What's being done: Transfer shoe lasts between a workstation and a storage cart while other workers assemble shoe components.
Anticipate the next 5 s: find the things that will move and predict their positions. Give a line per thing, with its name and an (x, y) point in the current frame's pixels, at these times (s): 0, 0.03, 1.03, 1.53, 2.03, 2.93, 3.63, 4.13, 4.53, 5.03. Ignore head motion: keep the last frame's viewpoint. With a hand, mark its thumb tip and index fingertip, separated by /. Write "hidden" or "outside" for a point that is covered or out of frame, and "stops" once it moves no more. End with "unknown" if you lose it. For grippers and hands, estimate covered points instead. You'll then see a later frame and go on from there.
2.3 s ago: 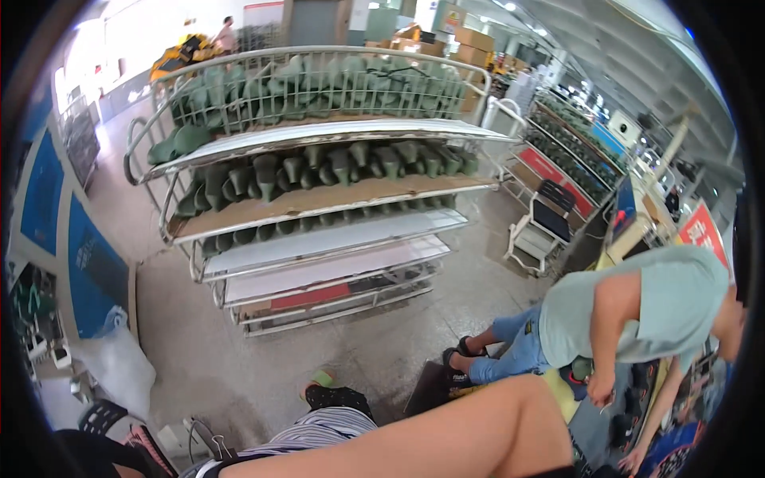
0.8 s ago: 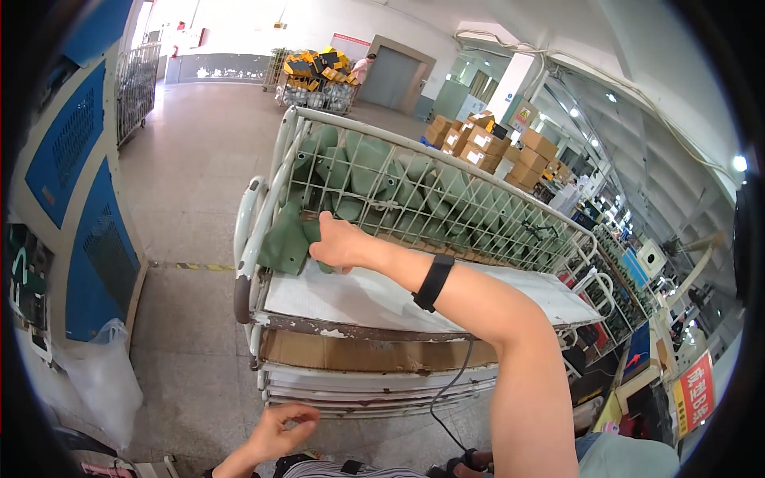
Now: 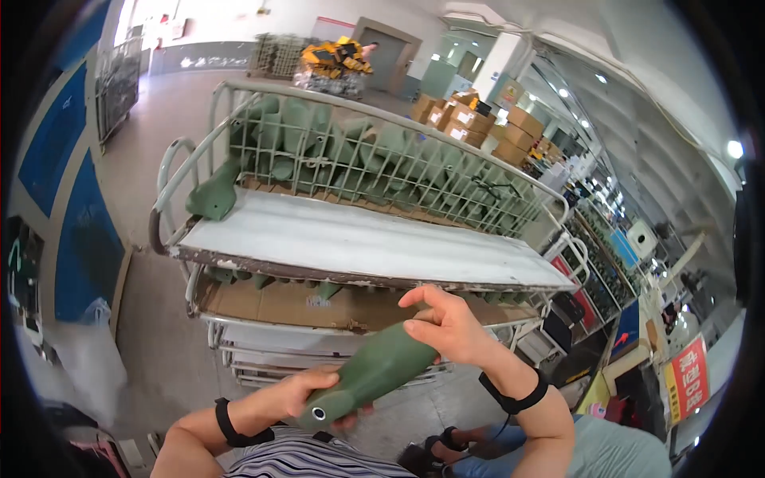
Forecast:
green shoe last: (371, 373) (365, 373) (231, 365) (310, 385) (399, 472) outside outside outside hidden outside
green shoe last: (215, 194) (215, 194) (233, 209) (425, 384) outside outside hidden hidden hidden hidden
left hand: (328, 359)/(368, 377) (327, 367)/(366, 380) (222, 391)/(247, 384) (298, 390)/(316, 406) (388, 474)/outside outside outside outside outside outside
right hand: (411, 325)/(404, 305) (407, 326)/(399, 305) (220, 188)/(233, 197) (416, 378)/(429, 347) outside outside unknown

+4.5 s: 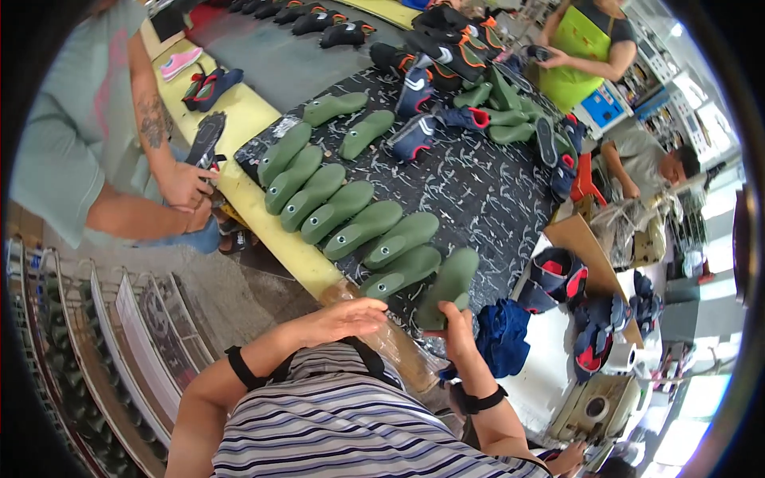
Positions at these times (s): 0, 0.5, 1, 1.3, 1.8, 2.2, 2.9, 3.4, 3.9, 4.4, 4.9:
green shoe last: (448, 287) (420, 269) stops
green shoe last: hidden hidden hidden hidden hidden (112, 440) (118, 458) (126, 428) (138, 431) (149, 450) (240, 427)
green shoe last: hidden hidden hidden hidden hidden hidden hidden (126, 461) outside (169, 441) (234, 378)
left hand: (374, 326)/(386, 310) (318, 313)/(331, 304) (222, 370)/(232, 353) (187, 435)/(187, 418) outside/(197, 472) outside/(181, 468) (139, 458)/(136, 446) (116, 456)/(110, 459) outside (170, 466)/(170, 448) (192, 414)/(212, 397)
right hand: (440, 305)/(433, 300) (419, 284)/(421, 290) (250, 338)/(256, 334) (166, 406)/(166, 400) (107, 443)/(92, 430) (96, 422)/(92, 411) (145, 452)/(149, 452) (151, 408)/(163, 409) (156, 395)/(164, 399) (153, 430)/(159, 433) (226, 372)/(231, 356)

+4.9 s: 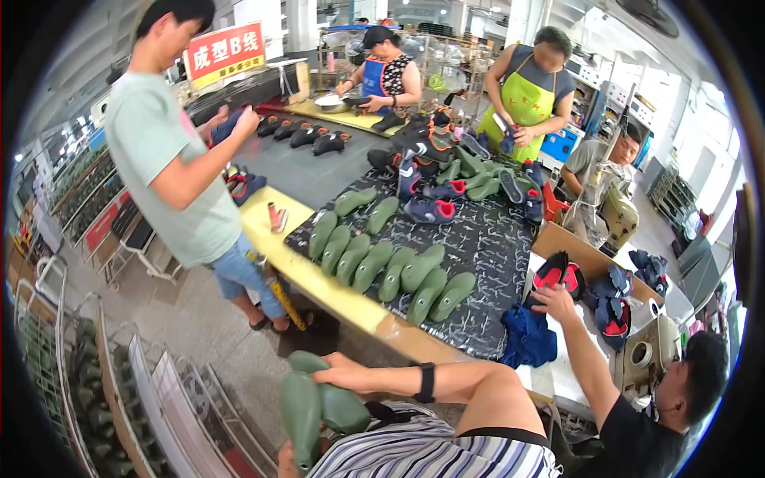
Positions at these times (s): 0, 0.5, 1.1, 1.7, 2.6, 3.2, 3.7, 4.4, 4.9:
green shoe last: (335, 397) (461, 214) (483, 177) hidden hidden hidden hidden hidden hidden
green shoe last: (301, 416) (337, 350) (381, 329) (467, 307) stops
left hand: (261, 439)/(284, 423) (323, 362)/(348, 361) (362, 320)/(393, 333) (380, 325)/(391, 324) outside outside outside outside outside
right hand: (310, 376)/(309, 373) (481, 231)/(474, 229) (417, 289)/(398, 297) (475, 311)/(476, 315) outside outside outside (258, 474)/(263, 472) (268, 454)/(267, 452)

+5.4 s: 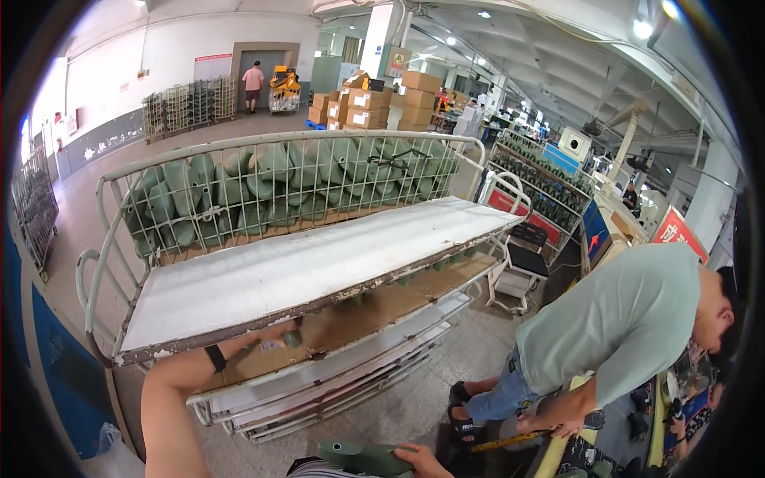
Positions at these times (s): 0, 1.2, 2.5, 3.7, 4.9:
green shoe last: (365, 458) outside hidden hidden hidden
green shoe last: (290, 338) (425, 460) outside outside outside
left hand: (284, 348)/(286, 334) (434, 469)/(425, 464) outside outside unknown
right hand: (397, 450)/(389, 447) outside outside unknown

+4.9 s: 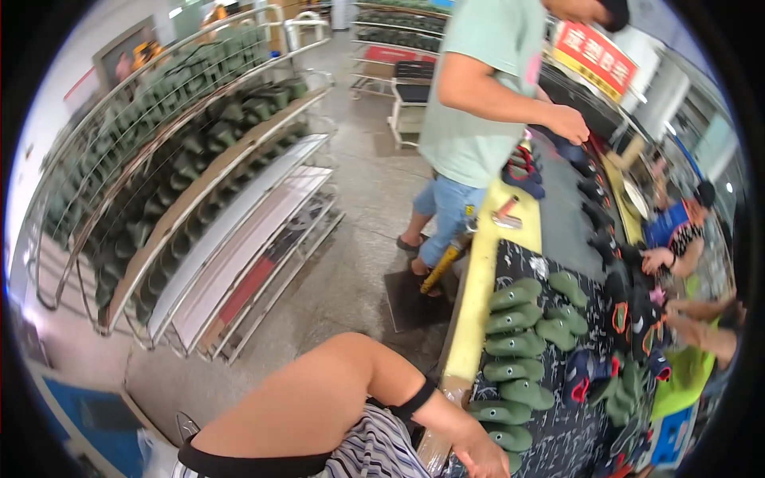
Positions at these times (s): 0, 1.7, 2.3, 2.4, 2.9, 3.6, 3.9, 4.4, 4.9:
green shoe last: hidden (222, 206) (234, 313) (231, 324) (246, 313) (360, 341) (517, 376) (626, 376) (626, 376)
green shoe last: hidden hidden hidden hidden hidden hidden hidden (430, 359) (494, 426)
left hand: outside (174, 241)/(200, 230) (229, 278)/(244, 299) (231, 289)/(243, 304) (181, 181)/(172, 176) (173, 183)/(183, 188) (193, 228)/(201, 216) (394, 336)/(408, 328) (460, 425)/(480, 415)
right hand: outside (236, 196)/(234, 203) (228, 272)/(230, 270) (237, 292)/(237, 288) (261, 305)/(270, 297) (376, 366)/(370, 362) (516, 404)/(512, 394) (491, 395)/(473, 380) (514, 430)/(505, 417)

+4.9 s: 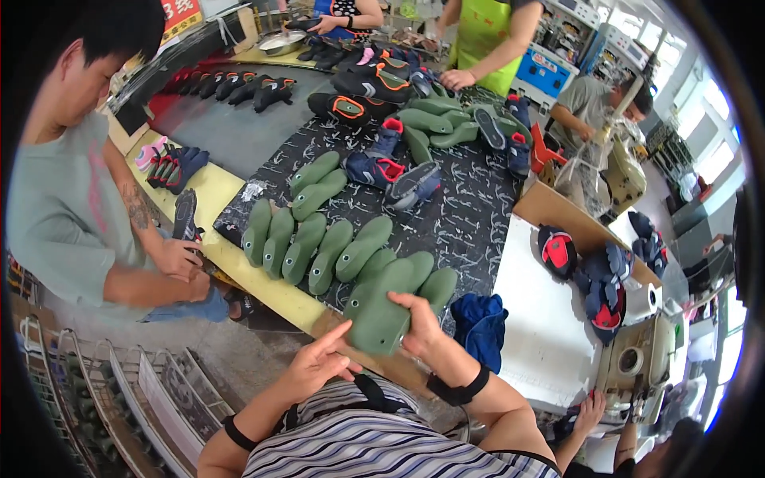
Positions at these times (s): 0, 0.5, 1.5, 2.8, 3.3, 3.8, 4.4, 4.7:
green shoe last: (382, 307) (419, 221) stops
green shoe last: hidden hidden hidden (191, 473) (268, 385) (339, 302) (345, 249) (346, 236)
green shoe last: hidden hidden hidden hidden (219, 437) (255, 401) (258, 375) (275, 286)
left hand: (341, 361)/(348, 330) (295, 380)/(301, 362) (222, 462)/(225, 447) (176, 442)/(180, 426) (229, 430)/(232, 418) (252, 393)/(256, 383) (257, 360)/(259, 345) (287, 272)/(285, 258)
right hand: (393, 291)/(377, 293) (365, 299)/(357, 302) (227, 426)/(225, 425) (177, 451)/(184, 445) (273, 365)/(276, 359) (364, 277)/(362, 279) (354, 225)/(358, 209) (377, 232)/(378, 221)

